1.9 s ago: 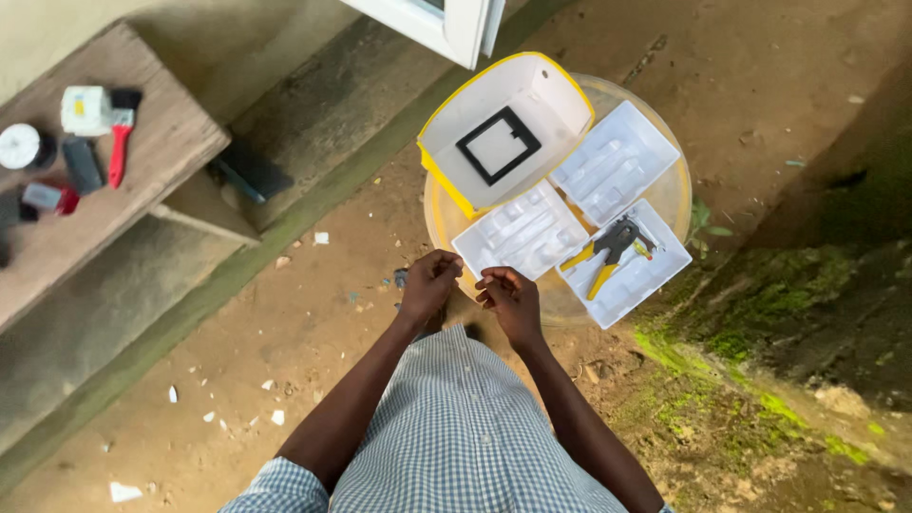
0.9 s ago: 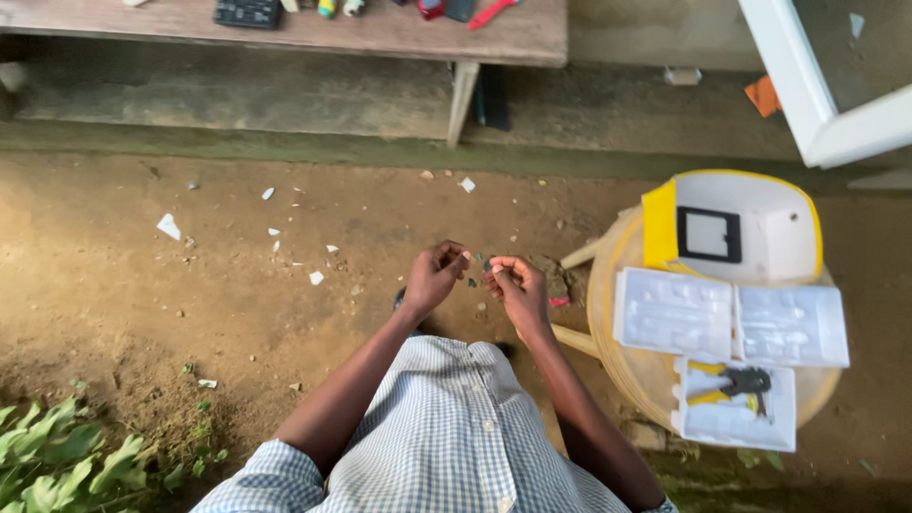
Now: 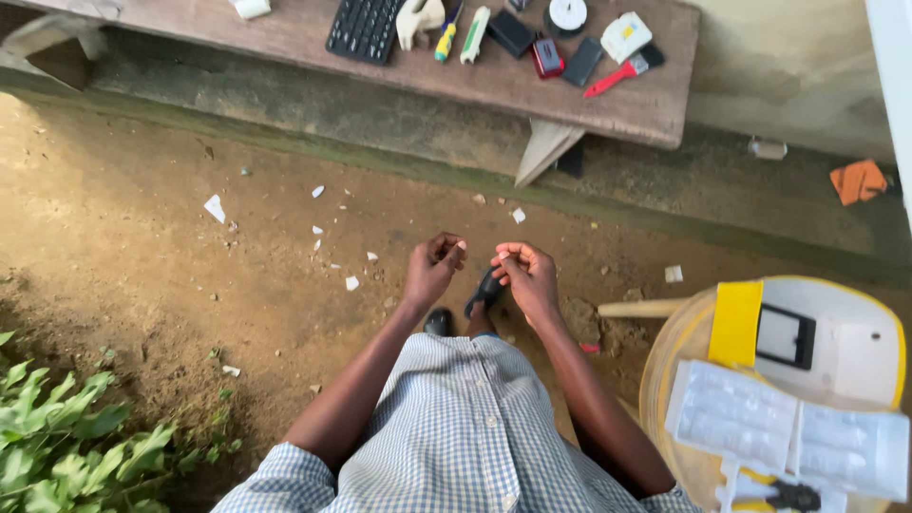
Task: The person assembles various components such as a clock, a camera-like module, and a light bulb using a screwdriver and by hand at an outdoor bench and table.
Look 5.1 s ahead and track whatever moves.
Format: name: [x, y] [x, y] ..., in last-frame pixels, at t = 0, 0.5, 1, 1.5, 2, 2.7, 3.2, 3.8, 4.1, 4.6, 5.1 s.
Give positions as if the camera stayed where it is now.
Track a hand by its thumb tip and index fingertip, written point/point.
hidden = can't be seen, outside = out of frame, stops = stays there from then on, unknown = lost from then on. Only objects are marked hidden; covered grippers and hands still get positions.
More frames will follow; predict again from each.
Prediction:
round black clock with white face: [567, 13] [567, 13] [567, 13] [567, 13] [534, 30] [548, 84] [591, 198] [634, 347] [651, 380] [724, 390] [798, 353]
left hand: [463, 244]/[464, 245] [489, 147]/[489, 151] [492, 90]/[493, 94] [488, 8]/[491, 16] [480, 5]/[481, 12] [519, 32]/[516, 27] [597, 184]/[607, 164] [642, 351]/[660, 336] [677, 391]/[697, 380] [739, 379]/[744, 367] [817, 376]/[809, 368]
right hand: [502, 254]/[497, 249] [524, 159]/[519, 158] [526, 99]/[522, 98] [528, 9]/outside [532, 24]/outside [531, 65]/[572, 4] [586, 192]/[643, 160] [638, 367]/[706, 376] [680, 421]/[703, 419] [767, 431]/[776, 431] [849, 382]/[864, 387]

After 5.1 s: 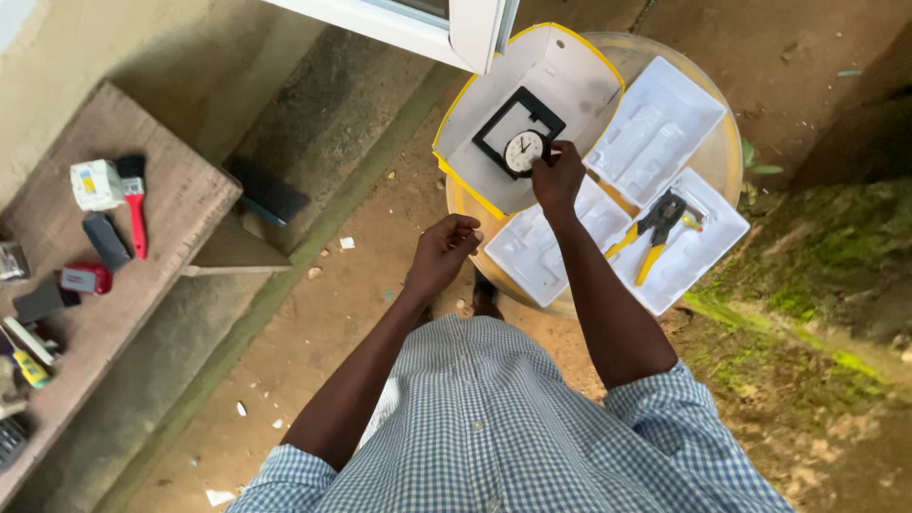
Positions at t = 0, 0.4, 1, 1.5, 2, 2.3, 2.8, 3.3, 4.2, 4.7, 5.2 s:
round black clock with white face: [524, 151] [509, 130] [497, 129] [511, 165] stops
left hand: [478, 235]/[477, 227] [488, 205]/[485, 198] [485, 201]/[484, 196] [484, 212]/[483, 205] [452, 241]/[451, 236] [390, 287]/[388, 276] [289, 440]/[290, 430] outside outside outside outside
right hand: [537, 159]/[550, 146] [525, 130]/[534, 116] [513, 132]/[521, 125] [516, 190]/[511, 183] [474, 228]/[470, 222] [403, 269]/[398, 266] [295, 441]/[289, 439] outside outside outside outside

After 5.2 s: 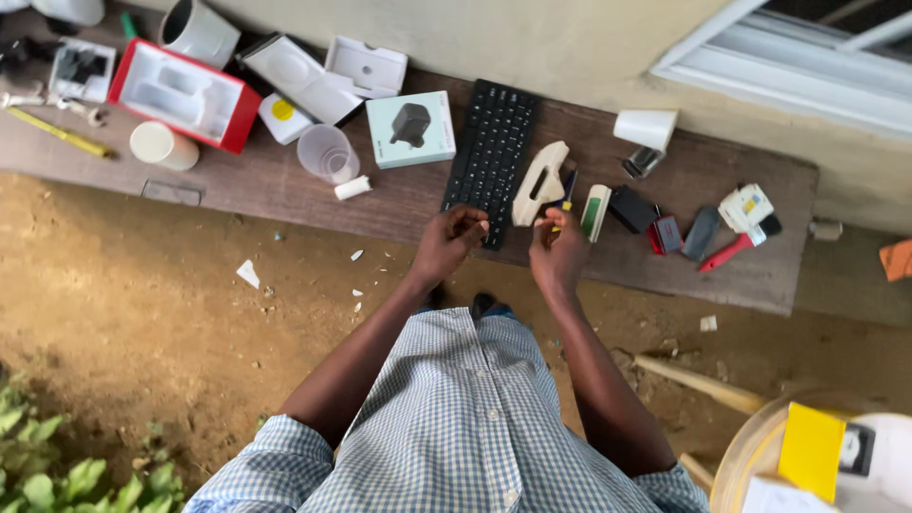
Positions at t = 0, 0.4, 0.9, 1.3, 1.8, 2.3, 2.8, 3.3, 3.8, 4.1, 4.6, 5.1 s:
beige slotted plastic handle piece: [540, 182] [540, 182] [543, 174] [537, 169] [543, 189] [558, 259] [610, 332] [681, 464] outside outside outside outside
left hand: [485, 225]/[484, 221] [506, 214]/[506, 208] [491, 205]/[490, 200] [495, 198]/[494, 193] [521, 209]/[513, 196] [557, 266]/[549, 261] [611, 334]/[608, 326] [694, 482]/[694, 471] outside outside outside outside
right hand: [540, 221]/[546, 214] [545, 188]/[561, 184] [537, 184]/[563, 177] [540, 179]/[555, 175] [546, 205]/[568, 190] [561, 270]/[591, 263] [618, 366]/[648, 373] [656, 501]/[664, 496] outside outside outside outside

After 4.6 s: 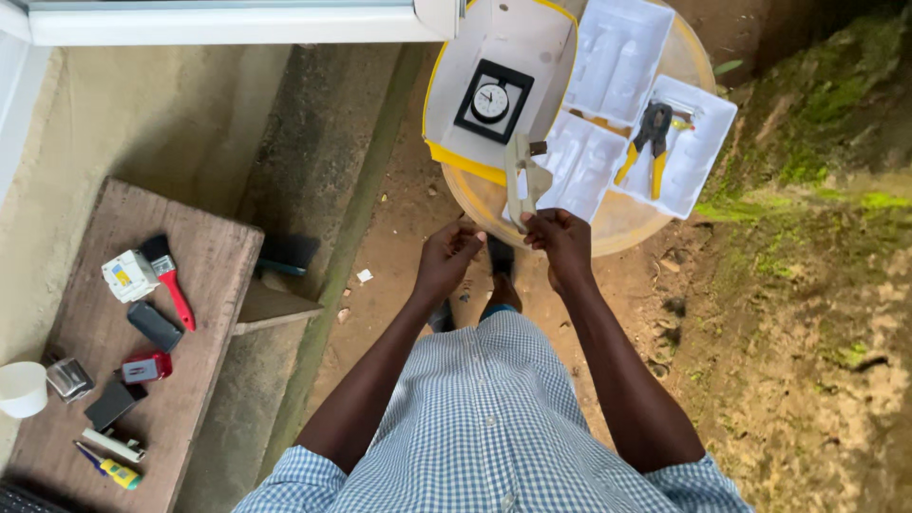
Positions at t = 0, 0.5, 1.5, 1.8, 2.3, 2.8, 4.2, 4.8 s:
beige slotted plastic handle piece: [522, 178] [525, 58] [511, 71] [512, 71] [506, 70] [506, 70] [506, 70] hidden
left hand: [482, 236]/[481, 234] [507, 132]/[504, 136] [520, 86]/[515, 91] [520, 70]/[517, 78] [506, 98]/[503, 102] [502, 116]/[500, 121] [362, 447]/[364, 441] outside
right hand: [526, 217]/[531, 220] [536, 66]/[543, 73] [534, 72]/[541, 63] [532, 74]/[542, 64] [530, 85]/[528, 81] [519, 102]/[518, 100] [372, 435]/[370, 431] outside

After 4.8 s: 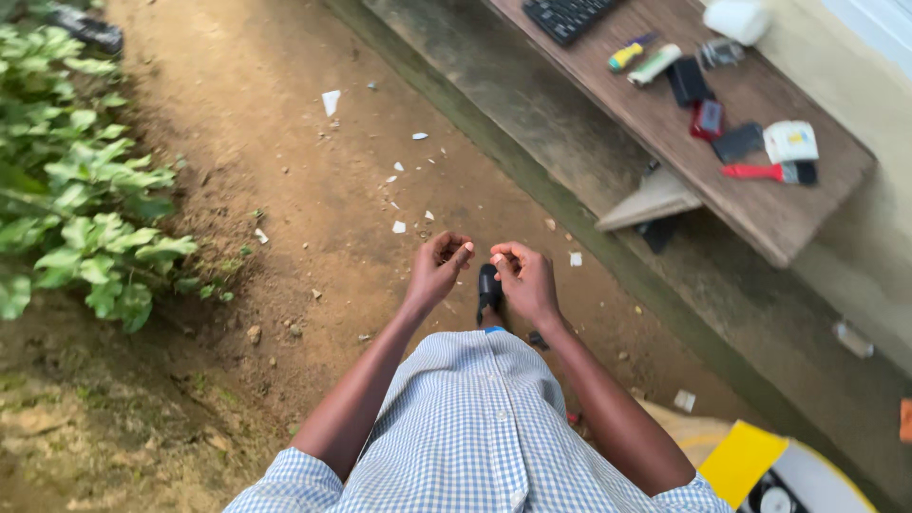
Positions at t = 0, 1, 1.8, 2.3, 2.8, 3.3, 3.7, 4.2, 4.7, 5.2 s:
left hand: [469, 246]/[469, 244] [340, 137]/[345, 137] [219, 54]/[229, 57] outside outside outside outside outside outside outside
right hand: [497, 257]/[493, 252] [359, 121]/[355, 119] [225, 25]/[225, 26] outside outside outside outside outside outside outside

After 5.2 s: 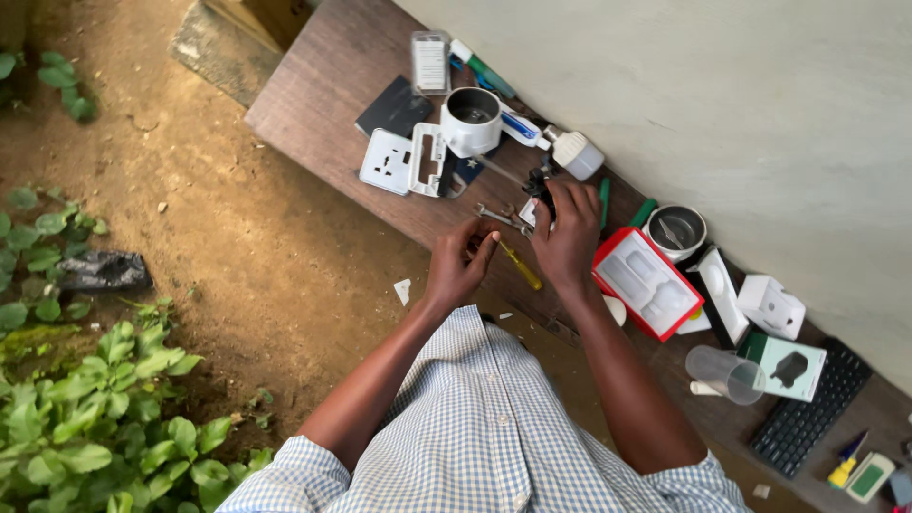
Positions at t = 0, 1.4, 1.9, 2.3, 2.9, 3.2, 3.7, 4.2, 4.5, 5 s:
small antenna with black base and bundled cable: [540, 184] outside outside outside outside outside outside outside outside outside
left hand: [496, 234]/[495, 227] [705, 451]/[707, 434] [738, 493]/[743, 482] outside outside outside outside outside outside outside
right hand: [542, 202]/[547, 184] [689, 449]/[677, 446] [723, 499]/[718, 494] outside outside outside outside outside outside outside

